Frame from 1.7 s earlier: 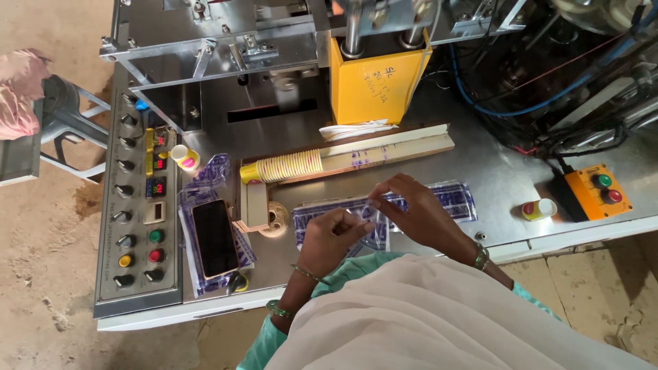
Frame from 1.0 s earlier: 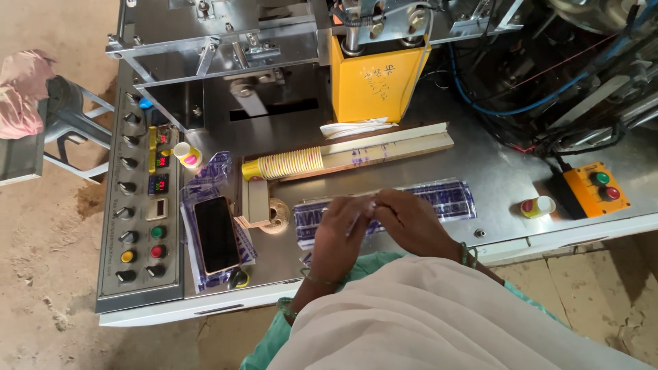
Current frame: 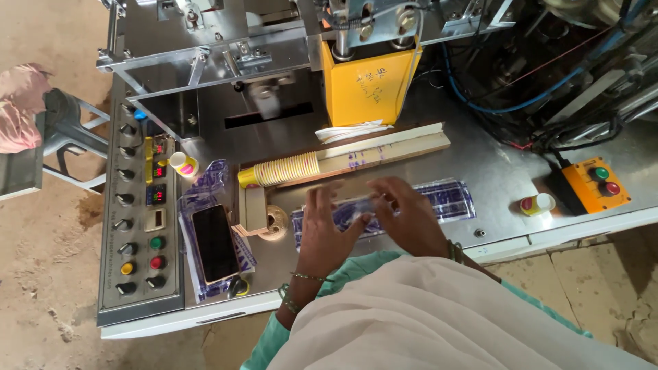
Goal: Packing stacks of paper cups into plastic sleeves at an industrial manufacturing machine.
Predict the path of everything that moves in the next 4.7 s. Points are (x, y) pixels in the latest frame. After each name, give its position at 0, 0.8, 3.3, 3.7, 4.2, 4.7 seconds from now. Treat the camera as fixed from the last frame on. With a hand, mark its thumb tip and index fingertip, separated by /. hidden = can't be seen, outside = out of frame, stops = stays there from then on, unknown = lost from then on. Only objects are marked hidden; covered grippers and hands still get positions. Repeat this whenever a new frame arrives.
clear plastic sleeve with purple print: (355, 216) (366, 230) (366, 201) (360, 200) (308, 222) (316, 208)
stack of yellow paper cups: hidden hidden hidden (435, 134) (363, 158) (361, 158)
left hand: (361, 213)/(346, 188) (358, 220)/(362, 191) (338, 234)/(336, 230) (335, 220)/(330, 227) (260, 254)/(256, 262) (277, 243)/(277, 242)
right hand: (372, 205)/(371, 184) (370, 214)/(380, 211) unknown

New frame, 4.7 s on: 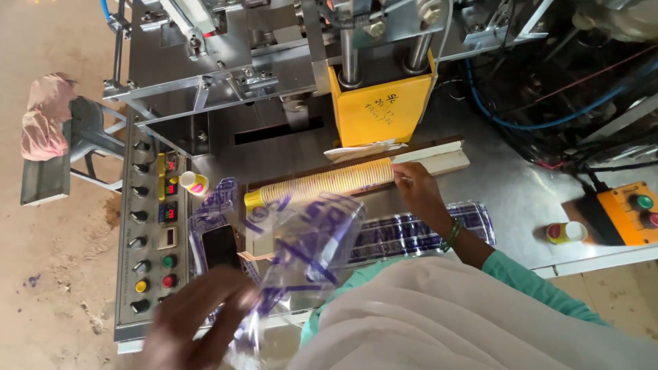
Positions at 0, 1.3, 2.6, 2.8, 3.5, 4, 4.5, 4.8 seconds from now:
clear plastic sleeve with purple print: (303, 247) (325, 257) (300, 158) (302, 178) (312, 240) (344, 232) (351, 255) (403, 261)
long stack of yellow paper cups: (298, 189) (303, 179) (353, 264) (356, 264) (323, 257) (343, 244) (340, 275) (410, 299)
short stack of yellow paper cups: hidden (396, 152) (381, 199) stops
left hand: (261, 287)/(261, 284) (305, 206)/(299, 212) (286, 143)/(284, 133) (333, 219)/(339, 206) (381, 247)/(379, 240) (422, 311)/(424, 287) (372, 234)/(351, 211) (364, 237)/(373, 213)
right hand: (397, 175)/(395, 167) (381, 168)/(379, 148) (330, 233)/(312, 181) (359, 243)/(346, 220) (397, 263)/(387, 227) (399, 226)/(390, 220) (390, 260)/(392, 274) (437, 191)/(424, 193)

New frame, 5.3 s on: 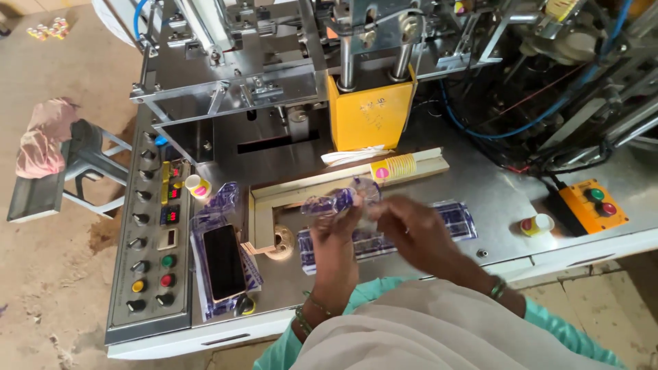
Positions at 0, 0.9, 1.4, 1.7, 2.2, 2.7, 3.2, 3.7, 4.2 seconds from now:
clear plastic sleeve with purple print: (347, 203) (358, 231) (350, 226) (354, 235) (389, 224) (331, 206) (210, 265) outside hidden
long stack of yellow paper cups: (360, 211) (371, 252) (358, 252) (361, 256) (387, 234) (331, 210) (213, 267) outside hidden
short stack of yellow paper cups: (394, 168) (394, 168) (394, 168) (394, 168) (394, 168) (401, 164) (282, 191) stops
left hand: (357, 202)/(358, 196) (374, 233)/(362, 215) (353, 223)/(356, 204) (362, 231)/(371, 227) (402, 253)/(389, 212) (349, 252)/(330, 245) (257, 278)/(259, 282) outside outside
right hand: (379, 225)/(374, 215) (380, 216)/(376, 201) (377, 226)/(384, 220) (382, 214)/(375, 196) (427, 167)/(423, 166) (413, 163)/(434, 151) (359, 219)/(361, 211) unknown

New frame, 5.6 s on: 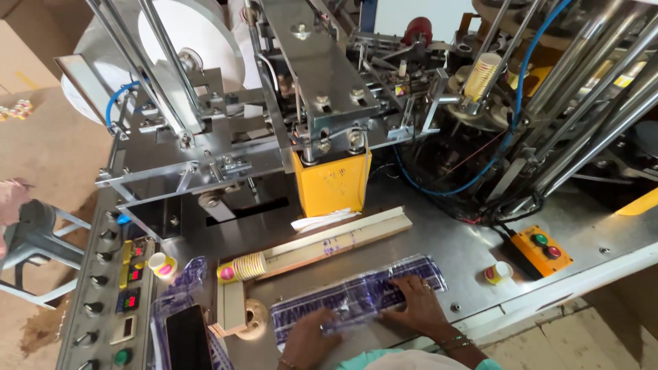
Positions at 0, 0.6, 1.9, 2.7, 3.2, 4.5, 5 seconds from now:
stack of yellow paper cups: (482, 78) (482, 78) (482, 78) (482, 78) (482, 78) (479, 62) outside
clear plastic sleeve with purple print: (360, 296) (357, 294) (345, 292) (356, 280) (362, 279) hidden hidden
left hand: (339, 331)/(331, 315) (302, 324)/(305, 307) (304, 299)/(294, 306) (322, 289)/(308, 302) (324, 287)/(322, 284) unknown
right hand: (384, 315)/(394, 279) (418, 281)/(417, 275) (359, 273)/(360, 268) (338, 275)/(345, 273) (334, 283)/(341, 286) (459, 83)/(505, 59) (473, 35)/(511, 14)

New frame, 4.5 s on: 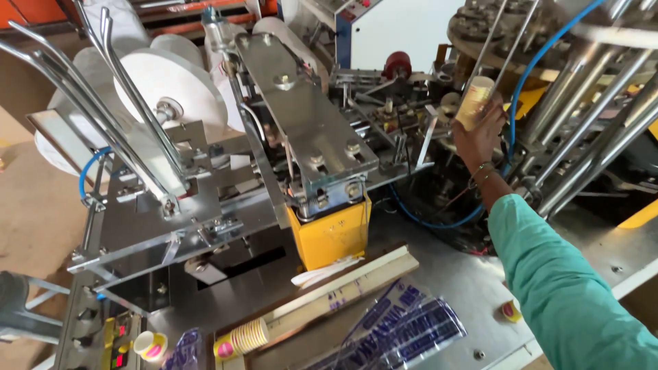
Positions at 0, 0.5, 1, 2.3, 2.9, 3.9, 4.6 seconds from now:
stack of yellow paper cups: (474, 103) outside hidden (285, 331) stops
clear plastic sleeve with purple print: hidden hidden (375, 341) (369, 354) (379, 344) stops
right hand: (455, 122)/(499, 98) (464, 77)/(500, 54) unknown

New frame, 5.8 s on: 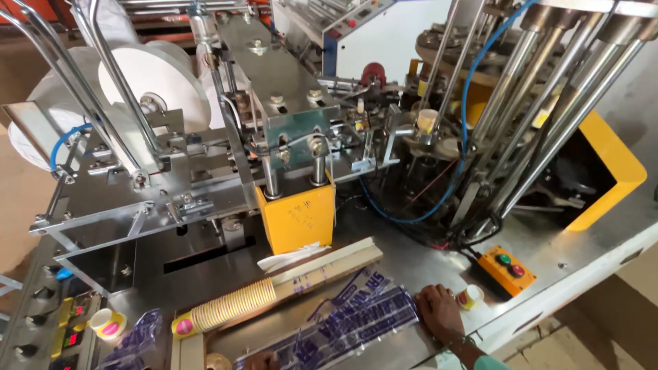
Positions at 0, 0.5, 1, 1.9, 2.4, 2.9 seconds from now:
single yellow paper cup with pink logo: (470, 297) (470, 297) (470, 297) (469, 305) (452, 301) (457, 296)
right hand: (419, 296)/(423, 295) (417, 291)/(424, 291) (423, 302)/(427, 303) (464, 308)/(477, 298) (448, 309)/(462, 285) (452, 303)/(464, 284)

